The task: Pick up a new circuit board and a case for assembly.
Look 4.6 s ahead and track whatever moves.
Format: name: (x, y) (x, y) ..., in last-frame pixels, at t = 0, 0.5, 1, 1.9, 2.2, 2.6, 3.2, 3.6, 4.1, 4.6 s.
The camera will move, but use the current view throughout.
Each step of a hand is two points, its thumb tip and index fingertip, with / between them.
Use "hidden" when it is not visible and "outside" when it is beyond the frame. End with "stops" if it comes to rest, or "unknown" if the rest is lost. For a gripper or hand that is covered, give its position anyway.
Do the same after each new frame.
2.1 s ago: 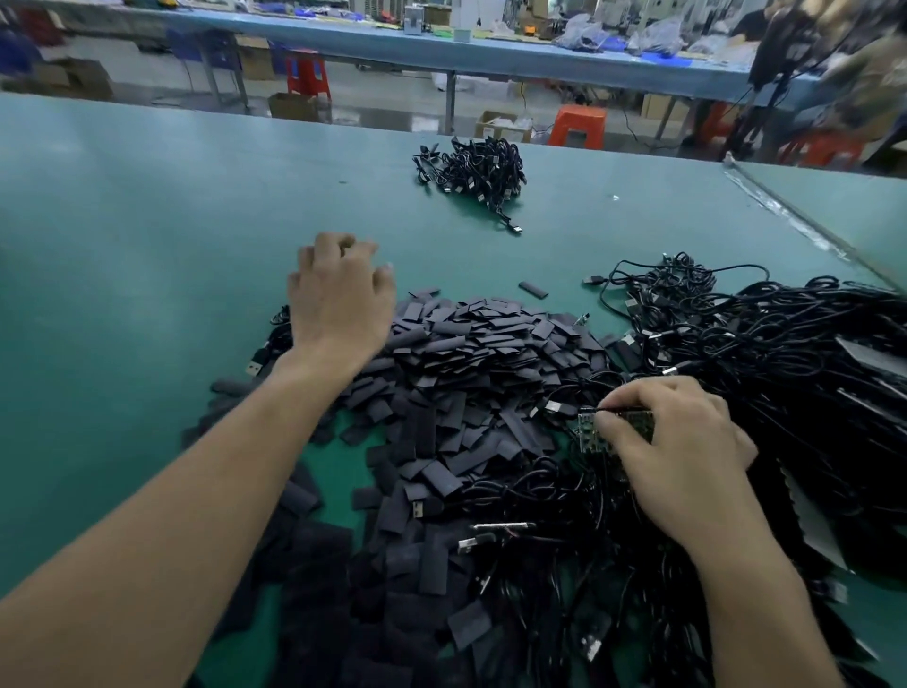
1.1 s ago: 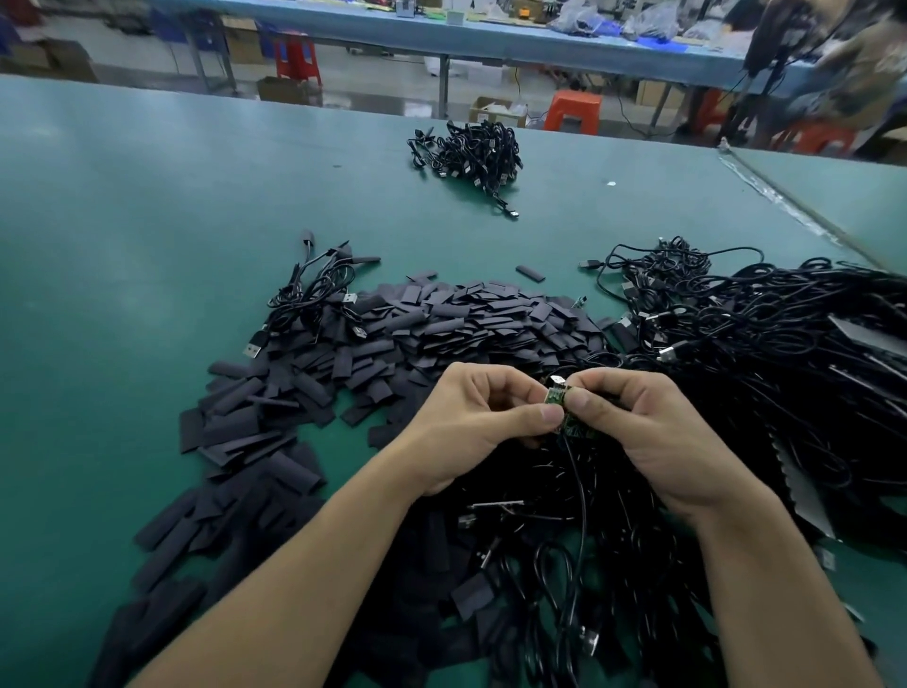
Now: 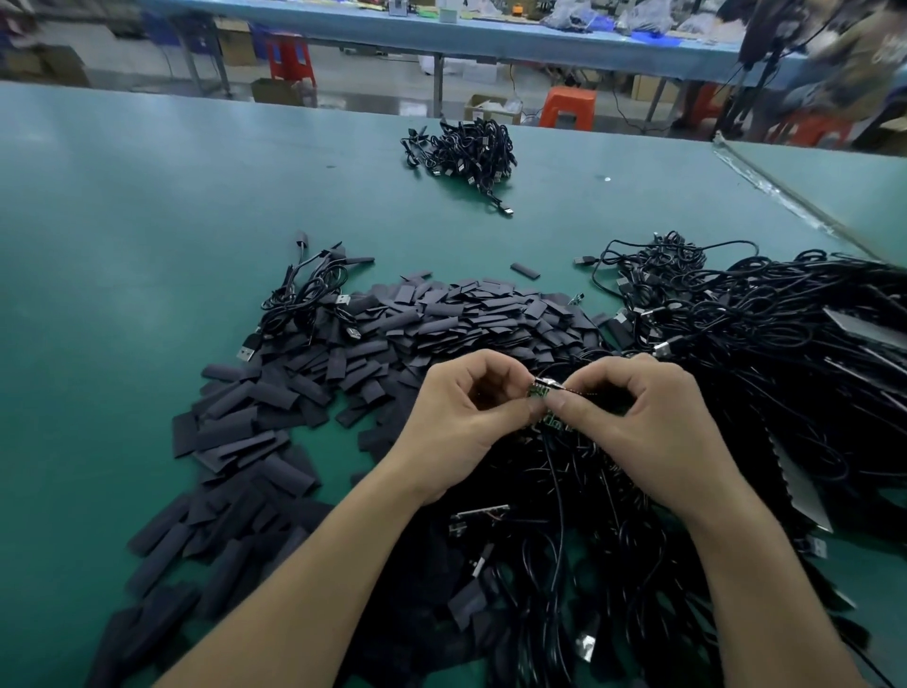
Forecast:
green circuit board panel with cables: (556, 409) (552, 406) (551, 407) (672, 433) stops
black USB cable with small circuit board: (541, 387) (537, 380) (532, 367) (434, 255) (468, 365) (459, 380) (447, 382) (446, 385) (447, 388) (472, 391)
flat black sleeve case: hidden hidden hidden hidden hidden hidden hidden (490, 423) (502, 395) (493, 393)
left hand: (545, 407)/(537, 392) (539, 399)/(542, 397) (539, 372)/(539, 375) (438, 244)/(448, 247) (454, 367)/(474, 343) (453, 376)/(468, 381) (441, 379)/(459, 373) (440, 379)/(461, 373) (461, 385)/(470, 376) (487, 395)/(488, 392)
right hand: (545, 399)/(553, 394) (543, 388)/(541, 397) (544, 372)/(545, 385) (538, 366)/(534, 353) (538, 393)/(542, 406) (545, 378)/(547, 349) (488, 399)/(508, 407) (469, 437)/(502, 421) (508, 407)/(506, 389) (501, 403)/(491, 377)

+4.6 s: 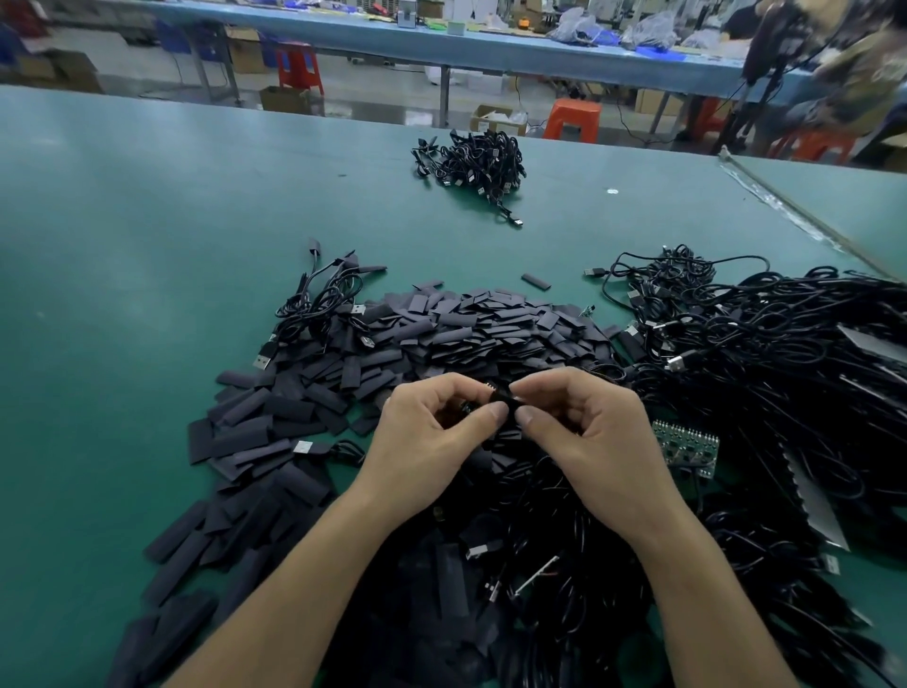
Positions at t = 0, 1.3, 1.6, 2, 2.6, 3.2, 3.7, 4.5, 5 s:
black USB cable with small circuit board: (489, 401) (488, 386) (497, 398) (488, 400) (487, 410) (488, 417) (489, 420) (485, 419) (486, 410)
flat black sleeve case: (510, 404) (526, 400) (531, 402) (524, 407) (525, 417) (524, 424) (526, 422) (521, 422) (522, 414)
left hand: (504, 406)/(505, 403) (475, 395)/(486, 371) (474, 400)/(496, 393) (465, 390)/(490, 390) (471, 394)/(493, 399) (471, 397)/(495, 405) (477, 404)/(496, 409) (473, 400)/(491, 407) (469, 394)/(490, 401)
right hand: (517, 414)/(509, 388) (519, 409)/(520, 381) (518, 410)/(519, 393) (509, 424)/(512, 390) (506, 433)/(504, 399) (500, 440)/(501, 402) (504, 436)/(507, 412) (496, 438)/(501, 403) (495, 428)/(508, 384)

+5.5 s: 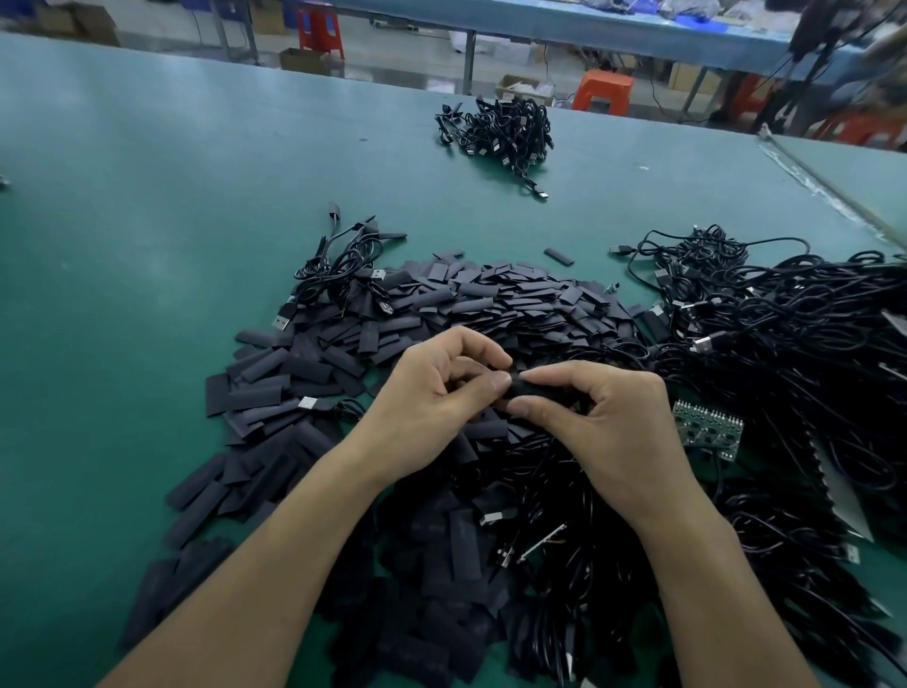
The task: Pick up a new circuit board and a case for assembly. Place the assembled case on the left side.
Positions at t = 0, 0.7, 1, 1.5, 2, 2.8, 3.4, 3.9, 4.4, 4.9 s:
green circuit board panel with cables: (707, 428) (707, 428) (707, 428) (707, 428) (707, 428) (707, 428) (707, 428) (707, 428) (640, 398) (662, 363)
black USB cable with small circuit board: (507, 383) (516, 375) (512, 377) (510, 385) (506, 391) (500, 383) (490, 374) (544, 332) (374, 237) (368, 243)
flat black sleeve case: (541, 390) (553, 382) (547, 390) (547, 390) (541, 398) (533, 384) (510, 366) (581, 329) (397, 233) (408, 227)
left hand: (503, 374)/(509, 365) (496, 375)/(504, 375) (488, 375)/(501, 376) (491, 388)/(502, 378) (494, 396)/(498, 382) (493, 391)/(491, 380) (482, 378)/(481, 369) (516, 351)/(484, 394) (365, 210)/(353, 242) (476, 280)/(487, 292)
right hand: (510, 404)/(516, 374) (520, 400)/(529, 360) (522, 408)/(527, 351) (527, 401)/(525, 369) (517, 407)/(512, 379) (515, 397)/(518, 351) (512, 399)/(522, 347) (602, 330)/(612, 324) (634, 400)/(627, 368) (593, 352)/(638, 309)

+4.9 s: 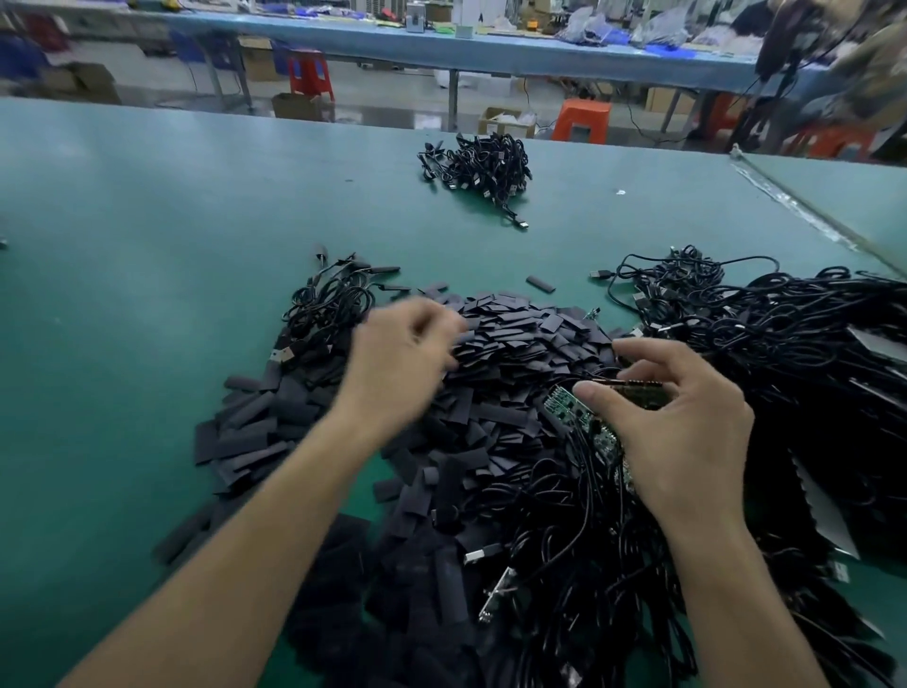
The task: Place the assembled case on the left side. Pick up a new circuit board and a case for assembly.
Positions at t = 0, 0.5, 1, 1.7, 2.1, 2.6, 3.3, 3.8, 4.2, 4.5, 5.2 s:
green circuit board panel with cables: (631, 394) (593, 407) (592, 401) (583, 430) (651, 412) (743, 403) hidden hidden hidden hidden hidden
black USB cable with small circuit board: hidden (574, 410) (555, 409) (562, 410) (545, 385) (406, 309) (369, 290) (449, 297) (497, 360) (479, 379) (508, 380)
black cable with square green circuit board: hidden hidden hidden hidden hidden (476, 384) (430, 419) (477, 421) (490, 503) (471, 527) (456, 498)
left hand: (454, 318)/(465, 329) (577, 423)/(560, 422) (565, 422)/(555, 416) (571, 426)/(565, 418) (553, 388)/(550, 400) (397, 297)/(395, 302) (366, 275)/(359, 281) (464, 290)/(463, 289) (520, 352)/(512, 359) (545, 379)/(538, 384) (524, 357)/(505, 392)
right hand: (569, 383)/(608, 341) (575, 376)/(565, 381) (564, 387)/(564, 403) (572, 378)/(551, 405) (643, 360)/(635, 379) (711, 361)/(717, 384) (590, 384)/(582, 387) (626, 323)/(621, 345) (600, 308)/(600, 325) (576, 334)/(574, 352) (582, 359)/(569, 357)

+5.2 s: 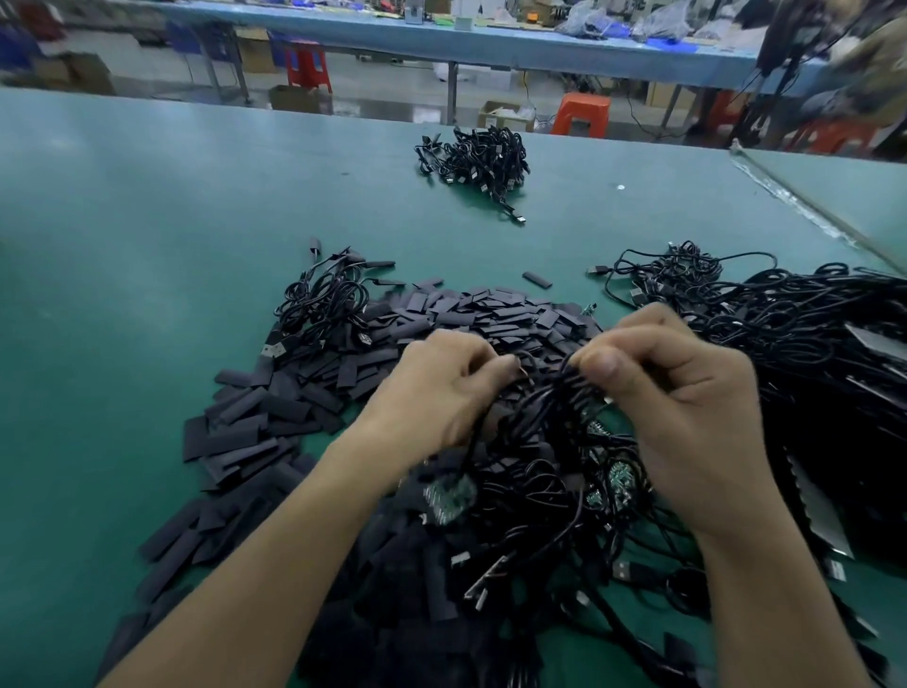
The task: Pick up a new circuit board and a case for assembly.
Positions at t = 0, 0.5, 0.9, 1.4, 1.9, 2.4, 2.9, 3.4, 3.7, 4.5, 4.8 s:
black USB cable with small circuit board: (503, 376) (520, 400) (470, 336) (403, 317) (431, 326) (439, 402) (400, 346) (351, 331) (375, 270) (497, 284) (527, 277)
black cable with square green circuit board: (449, 496) (454, 508) (457, 515) (444, 488) (465, 445) (487, 400) (510, 353) (484, 356) (446, 383) (450, 358) (466, 355)
left hand: (519, 353)/(500, 389) (563, 420)/(533, 421) (474, 303)/(461, 363) (382, 288)/(413, 345) (452, 322)/(460, 372) (505, 427)/(476, 398) (482, 359)/(427, 356) (501, 365)/(433, 274) (511, 398)/(502, 356) (461, 360)/(459, 354) (473, 361)/(440, 384)
right hand: (576, 355)/(564, 353) (625, 315)/(608, 327) (617, 339)/(613, 372) (665, 333)/(648, 375) (523, 436)/(529, 441) (597, 332)/(577, 354) (734, 346)/(720, 357) (581, 352)/(579, 379) (579, 347)/(569, 371) (543, 400)/(554, 394) (557, 377)/(568, 378)

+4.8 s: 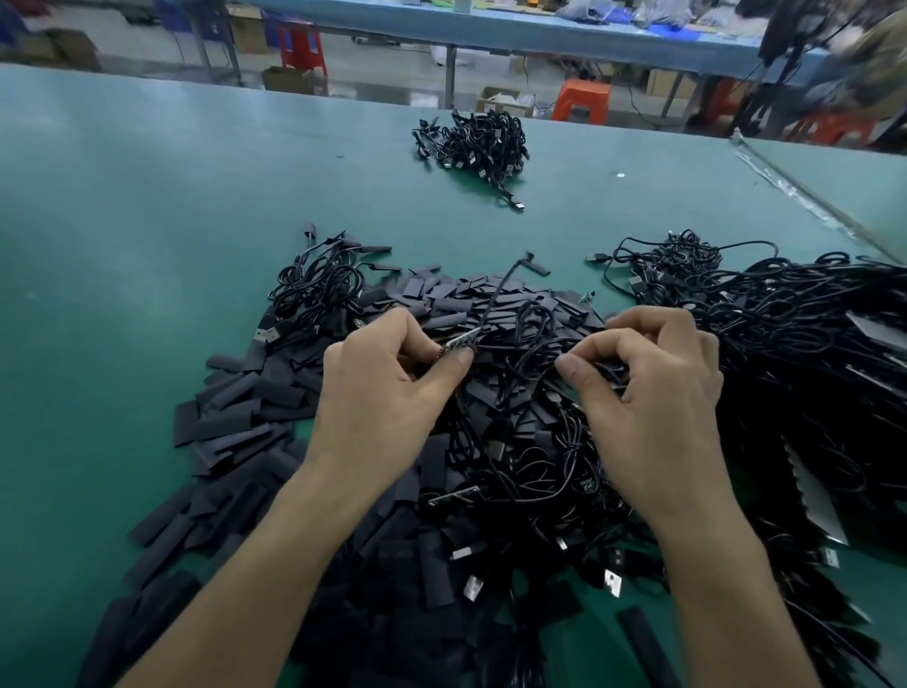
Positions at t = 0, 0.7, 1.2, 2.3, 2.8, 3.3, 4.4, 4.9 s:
black cable with square green circuit board: (462, 340) (408, 330) (549, 362) (510, 350) (500, 352) (487, 357) (617, 393) (560, 371)
left hand: (469, 347)/(435, 370) (406, 332)/(429, 344) (451, 359)/(459, 308) (465, 342)/(477, 363) (484, 358)/(480, 372) (481, 357)/(472, 391) (382, 343)/(368, 367) (487, 363)/(477, 394)
right hand: (554, 364)/(565, 365) (681, 306)/(651, 330) (604, 327)/(579, 356) (545, 350)/(541, 404) (516, 356)/(503, 381) (509, 357)/(501, 390) (577, 389)/(601, 375) (551, 403)/(563, 331)

